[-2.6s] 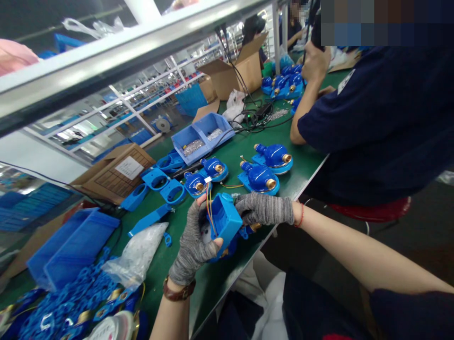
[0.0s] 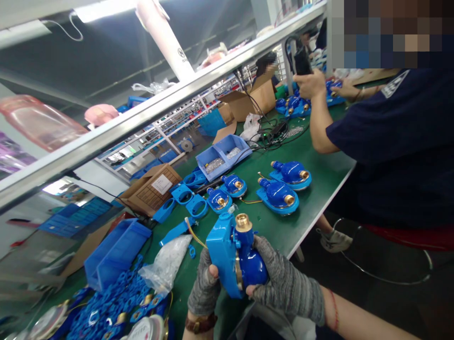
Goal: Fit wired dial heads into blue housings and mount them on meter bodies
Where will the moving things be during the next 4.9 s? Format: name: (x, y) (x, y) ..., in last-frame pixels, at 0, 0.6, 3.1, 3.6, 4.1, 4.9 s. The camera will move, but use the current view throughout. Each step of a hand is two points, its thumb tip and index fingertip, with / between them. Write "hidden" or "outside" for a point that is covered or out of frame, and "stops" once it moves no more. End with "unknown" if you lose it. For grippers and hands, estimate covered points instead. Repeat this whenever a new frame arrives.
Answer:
blue water meter with housing: (240, 257) (238, 258) (251, 229) (262, 218) (275, 186) (270, 190)
blue water meter with housing: (278, 195) (278, 195) (278, 195) (279, 196) (288, 169) (282, 167)
right hand: (249, 291)/(251, 236) (249, 295)/(250, 239) (268, 234)/(245, 224) (295, 200)/(271, 194) (300, 173)/(277, 164) (241, 188)/(228, 184)

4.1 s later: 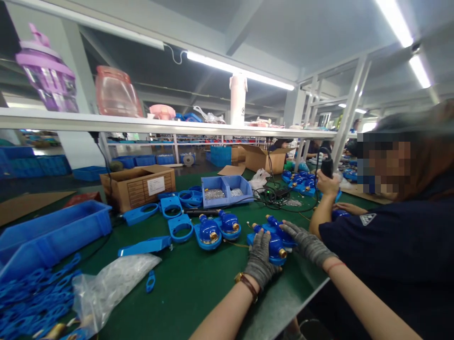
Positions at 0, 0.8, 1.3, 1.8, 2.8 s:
blue water meter with housing: (209, 232) (211, 229) (232, 214) (233, 218) (212, 237)
blue water meter with housing: (229, 225) (230, 222) (248, 211) stops
left hand: (280, 269)/(267, 235) (217, 242)/(220, 224) (237, 228)/(241, 213) (222, 251)/(221, 230) outside
right hand: (295, 245)/(277, 225) (235, 231)/(223, 219) (250, 223)/(241, 209) (234, 226)/(230, 217) outside

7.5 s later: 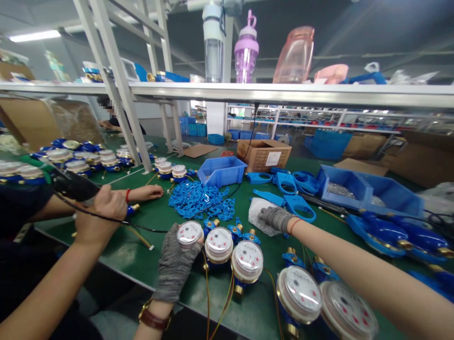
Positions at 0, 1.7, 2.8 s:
clear plastic bag of gaskets: (264, 215) (278, 216) (278, 216)
small clear ring gaskets: hidden (291, 259) (279, 272)
right hand: (263, 224)/(261, 219) (312, 242)/(302, 243) (289, 262)/(277, 260)

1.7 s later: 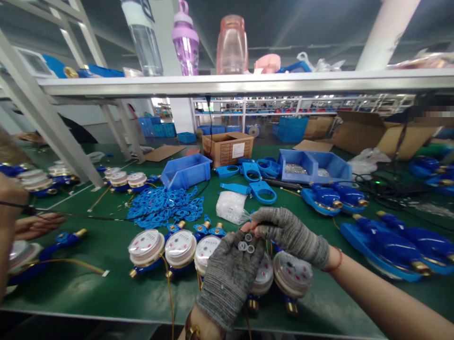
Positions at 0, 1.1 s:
small clear ring gaskets: (246, 244) (235, 259)
left hand: (242, 257)/(257, 243) (234, 276)/(249, 255)
right hand: (254, 225)/(249, 227) (239, 248)/(232, 249)

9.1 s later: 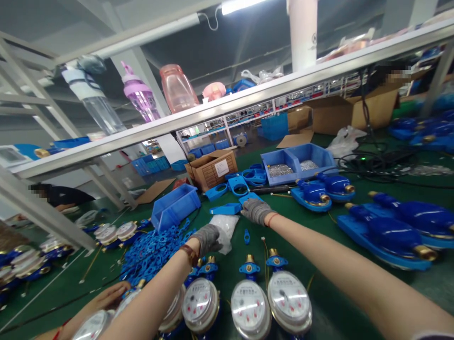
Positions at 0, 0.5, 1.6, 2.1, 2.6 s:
meter body with white dial: (289, 300) (289, 300) (282, 299) (323, 313) (323, 313)
clear plastic bag of gaskets: (223, 230) (224, 241) stops
blue plastic ring housing: (250, 200) (256, 204) hidden hidden (272, 250)
left hand: (222, 222)/(222, 224) (247, 273)/(242, 250) unknown
right hand: (239, 215)/(241, 212) (269, 212)/(265, 208) (268, 320)/(272, 274) (349, 308)/(347, 273) (323, 264)/(324, 253)

